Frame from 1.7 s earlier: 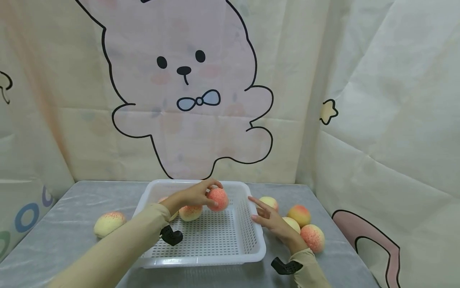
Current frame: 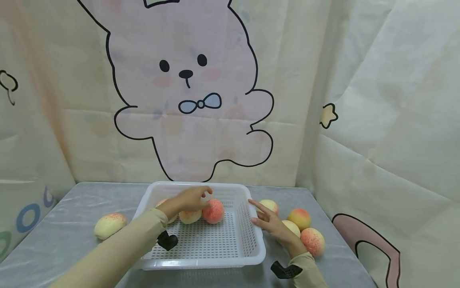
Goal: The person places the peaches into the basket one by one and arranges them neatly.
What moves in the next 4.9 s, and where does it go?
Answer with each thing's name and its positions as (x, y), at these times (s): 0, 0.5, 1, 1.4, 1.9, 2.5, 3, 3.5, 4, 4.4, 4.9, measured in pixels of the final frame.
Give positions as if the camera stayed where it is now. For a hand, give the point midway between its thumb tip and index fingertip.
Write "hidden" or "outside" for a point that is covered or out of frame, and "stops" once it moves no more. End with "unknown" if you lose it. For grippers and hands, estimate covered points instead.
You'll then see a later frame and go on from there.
left hand: (214, 201) (206, 189) (187, 184) (158, 185) (128, 191) (113, 200) (111, 208) (112, 215) (113, 220) (110, 223) (108, 216)

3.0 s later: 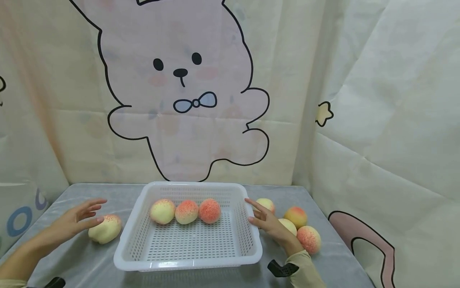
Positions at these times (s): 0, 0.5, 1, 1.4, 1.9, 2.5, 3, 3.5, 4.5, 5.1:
pale yellow peach: (105, 229) (105, 229) (106, 229) (105, 229) (101, 221) (105, 208) (112, 201) (123, 198) (144, 198) (153, 201)
left hand: (104, 209) (106, 217) (107, 222) (104, 225) (102, 218) (106, 205) (113, 199) (124, 195) (147, 196) (157, 199)

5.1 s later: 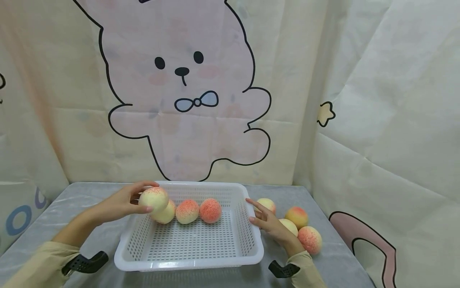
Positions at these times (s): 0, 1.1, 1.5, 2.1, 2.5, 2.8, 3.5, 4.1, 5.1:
pale yellow peach: (154, 201) (158, 213) (158, 218) (157, 225) (157, 228) (159, 231) stops
left hand: (158, 199) (164, 212) (164, 216) (161, 225) (162, 229) (162, 231) (163, 227) (164, 215) (138, 196)

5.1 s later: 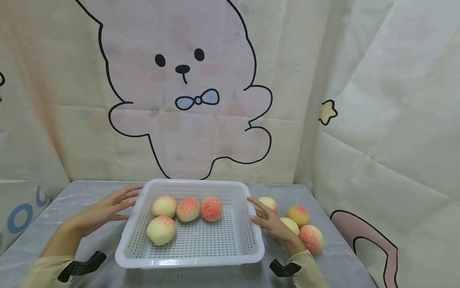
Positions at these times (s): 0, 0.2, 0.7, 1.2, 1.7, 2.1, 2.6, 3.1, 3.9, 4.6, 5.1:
large pink and yellow peach: (311, 239) (311, 239) (311, 239) (311, 239) (311, 239) (311, 239) (311, 239) (311, 239) (312, 237) (314, 236) (311, 226)
left hand: (139, 194) (141, 202) (143, 207) stops
right hand: (252, 208) (252, 208) (252, 208) (258, 205) (268, 201) (287, 204) (311, 215) (318, 233) (317, 235) (321, 233) (318, 224)

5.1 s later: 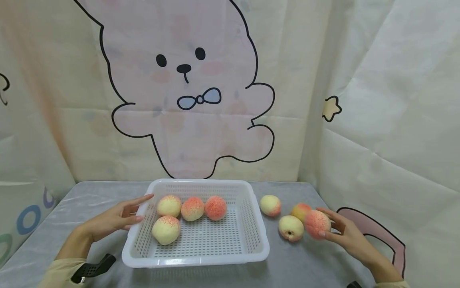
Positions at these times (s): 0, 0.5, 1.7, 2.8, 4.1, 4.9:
large pink and yellow peach: (317, 224) (300, 214) (264, 212) (236, 212) (204, 212) (197, 216)
right hand: (323, 222) (306, 212) (268, 209) (238, 209) (204, 208) (198, 210)

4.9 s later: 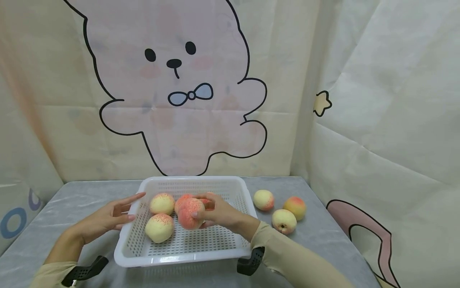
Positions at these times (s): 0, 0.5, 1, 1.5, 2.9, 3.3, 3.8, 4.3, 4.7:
large pink and yellow peach: (191, 214) (187, 212) (187, 224) (185, 228) stops
right hand: (192, 208) (188, 206) (190, 219) (189, 224) (200, 204) (207, 200) (217, 195) (234, 193) (258, 188)

